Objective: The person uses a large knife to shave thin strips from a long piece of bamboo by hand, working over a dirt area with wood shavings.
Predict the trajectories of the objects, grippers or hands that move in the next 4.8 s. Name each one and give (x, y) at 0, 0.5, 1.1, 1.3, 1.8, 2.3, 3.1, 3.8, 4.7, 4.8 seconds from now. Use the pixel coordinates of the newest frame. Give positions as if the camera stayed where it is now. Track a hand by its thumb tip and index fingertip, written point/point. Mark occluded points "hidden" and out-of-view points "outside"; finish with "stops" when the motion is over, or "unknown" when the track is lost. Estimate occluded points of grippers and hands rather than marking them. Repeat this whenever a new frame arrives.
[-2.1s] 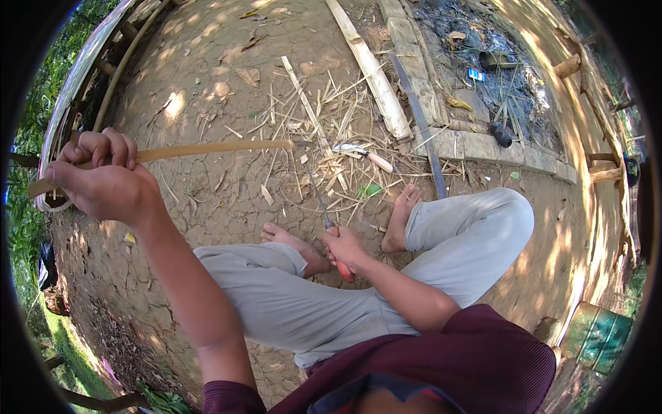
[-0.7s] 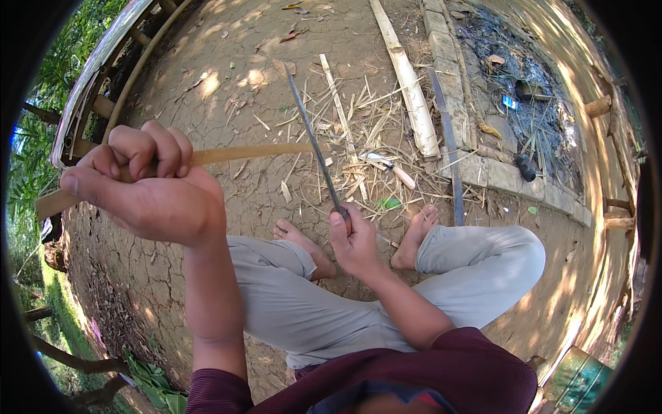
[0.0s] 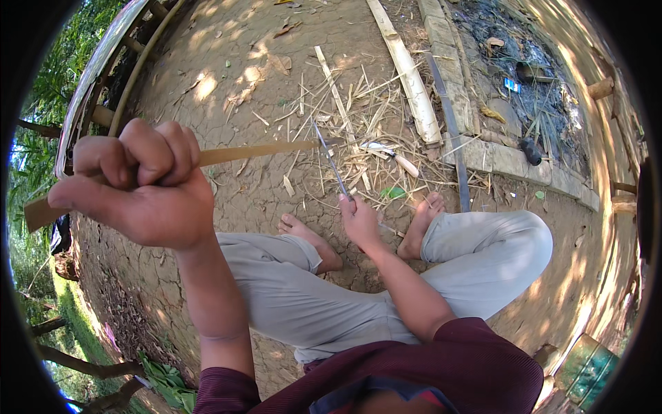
long thin bamboo strip: (217, 156) (221, 154) (215, 155) (221, 152) (216, 151) (243, 121) (253, 155) (253, 145) (254, 159) (258, 157)
large knife with orange handle: (336, 174) (330, 181) (323, 171) (334, 178) (355, 197) (337, 173) (351, 179) (358, 179) (344, 183) (348, 186)
left hand: (58, 208)/(125, 184) (61, 194)/(125, 172) (57, 202)/(117, 177) (59, 194)/(123, 170) (60, 194)/(117, 171) (127, 129)/(204, 96) (173, 48)/(199, 112) (174, 46)/(198, 99) (190, 29)/(220, 87) (200, 40)/(226, 91)
right hand: (342, 199)/(349, 207) (335, 203)/(341, 205) (331, 203)/(338, 202) (335, 205)/(342, 207) (347, 202)/(354, 213) (339, 195)/(345, 211) (361, 208)/(359, 221) (360, 201)/(364, 215) (350, 206)/(358, 212) (352, 204)/(360, 216)

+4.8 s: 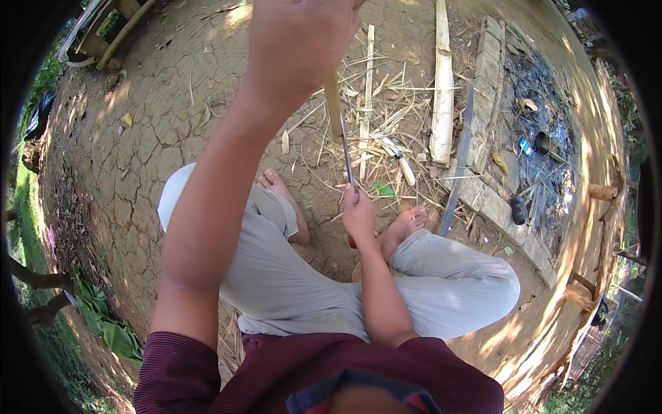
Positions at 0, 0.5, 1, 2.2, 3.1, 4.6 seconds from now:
long thin bamboo strip: (332, 91) (332, 79) (309, 68) (377, 72) (354, 46) (351, 54)
large knife with orange handle: (349, 164) (345, 158) (338, 143) (339, 142) (325, 140) (335, 136)
left hand: outside/(347, 1) outside outside outside outside outside
right hand: (347, 183)/(348, 197) (344, 187)/(344, 195) (335, 177)/(336, 185) (332, 176)/(332, 188) (332, 190)/(334, 191) (329, 182)/(333, 182)

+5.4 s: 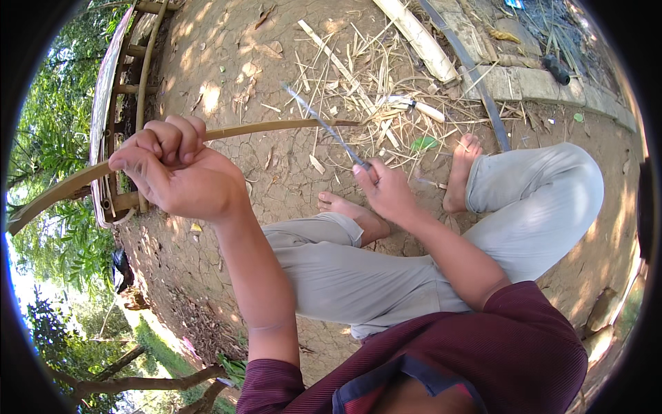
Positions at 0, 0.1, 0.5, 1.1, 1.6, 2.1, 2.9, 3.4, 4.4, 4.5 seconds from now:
long thin bamboo strip: (217, 134) (219, 136) (218, 141) (222, 140) (220, 138) (218, 141) (234, 136) (249, 129) (236, 148) (235, 150)
large knife with orange handle: (336, 137) (304, 146) (314, 155) (301, 155) (337, 151) (350, 154) (350, 153) (349, 149) (328, 156) (342, 151)
left hand: (105, 163)/(158, 154) (109, 166)/(162, 158) (106, 168)/(160, 162) (111, 174)/(163, 170) (115, 158)/(162, 141) (120, 160)/(159, 148) (126, 153)/(161, 153) (142, 125)/(177, 122) (148, 148)/(182, 164) (146, 150)/(180, 166)
right hand: (357, 172)/(369, 178) (346, 182)/(359, 183) (349, 194)/(361, 187) (344, 193)/(356, 189) (355, 183)/(363, 183) (362, 181)/(372, 181) (361, 179)/(371, 183) (358, 176)/(370, 182) (353, 183)/(364, 187) (361, 179)/(371, 186)

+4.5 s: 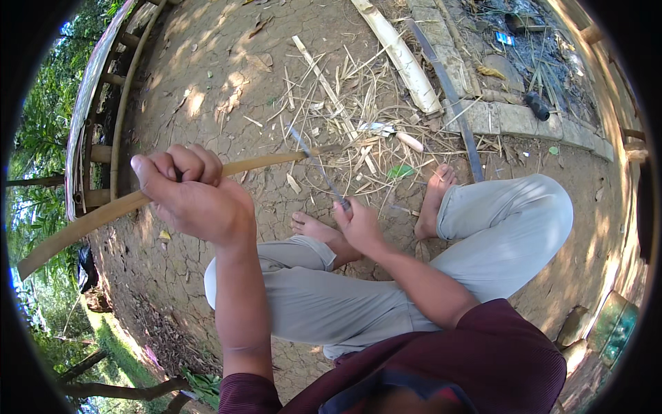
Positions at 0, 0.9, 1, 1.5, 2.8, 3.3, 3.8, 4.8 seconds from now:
long thin bamboo strip: (232, 168) (224, 165) (222, 161) (214, 160) (210, 165) (213, 167) (224, 156) (243, 163)
large knife with orange handle: (324, 175) (329, 176) (355, 186) (351, 182) (317, 169) (342, 177) (354, 176) (320, 167)
left hand: (140, 155)/(174, 177) (134, 161)/(161, 174) (135, 161)/(160, 174) (135, 162)/(155, 176) (132, 163)/(154, 176) (132, 157)/(155, 171) (135, 150)/(166, 168) (139, 142)/(175, 175)
right hand: (340, 203)/(349, 211) (337, 207)/(344, 212) (346, 204)/(352, 211) (340, 203)/(347, 206) (333, 201)/(341, 205) (346, 202)/(355, 205) (355, 198)/(364, 204) (336, 198)/(343, 205)

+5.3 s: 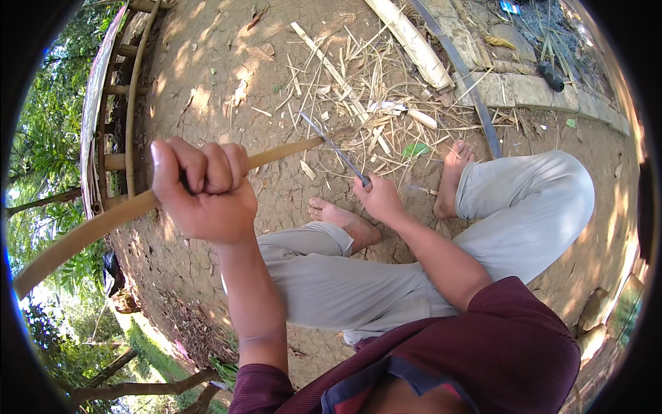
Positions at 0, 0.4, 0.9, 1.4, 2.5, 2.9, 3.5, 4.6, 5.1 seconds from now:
long thin bamboo strip: (255, 160) (256, 157) (241, 165) (235, 147) (237, 191) (283, 193) (271, 71) (325, 146) (329, 159)
large knife with orange handle: (342, 156) (341, 152) (306, 159) (341, 145) (159, 136) (225, 184) (236, 109) (305, 122) (315, 142)
left hand: (148, 153)/(186, 186) (147, 150)/(185, 180) (143, 156)/(180, 185) (135, 136)/(164, 165) (269, 345)/(283, 338) (274, 257)/(253, 244) (272, 118)/(285, 113) (334, 138)/(346, 154) (337, 147)/(352, 167)
right hand: (353, 182)/(361, 188) (351, 180)/(359, 185) (350, 181)/(360, 186) (350, 171)/(359, 182) (265, 147)/(255, 130) (303, 175)/(294, 158) (333, 113)/(302, 80) (370, 111)/(373, 99) (374, 125)/(372, 107)

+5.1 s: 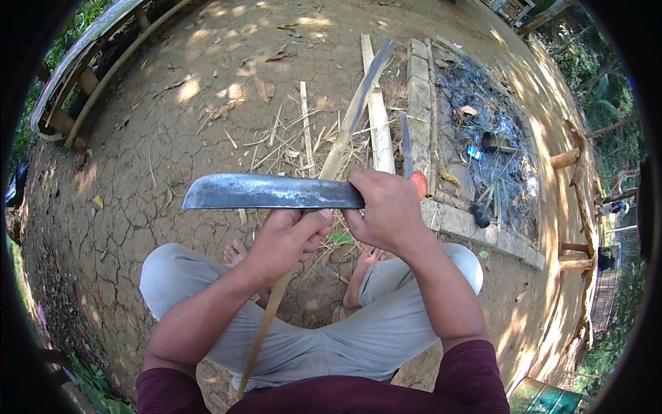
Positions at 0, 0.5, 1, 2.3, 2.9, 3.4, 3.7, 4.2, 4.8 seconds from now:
long thin bamboo strip: (312, 212) (314, 213) (316, 207) (310, 219) (319, 231) (308, 223) (315, 225) (325, 229) (302, 186)
large knife with orange handle: (300, 194) (300, 187) (307, 186) (291, 201) (357, 121) (299, 194) (349, 127) (420, 116) (352, 137)
left hand: (325, 207)/(325, 227) (327, 194)/(323, 229) (323, 191)/(318, 228) (317, 205)/(323, 201) (325, 218)/(329, 221) (317, 202)/(323, 228) (328, 212)/(331, 230) (328, 232)/(329, 254) (295, 166)/(316, 179)
right hand: (352, 204)/(357, 191) (349, 203)/(357, 189) (351, 198)/(367, 189) (341, 198)/(349, 199) (375, 164)/(382, 165) (354, 199)/(359, 196) (384, 164)/(389, 163) (414, 150)/(419, 160) (391, 166)/(396, 164)

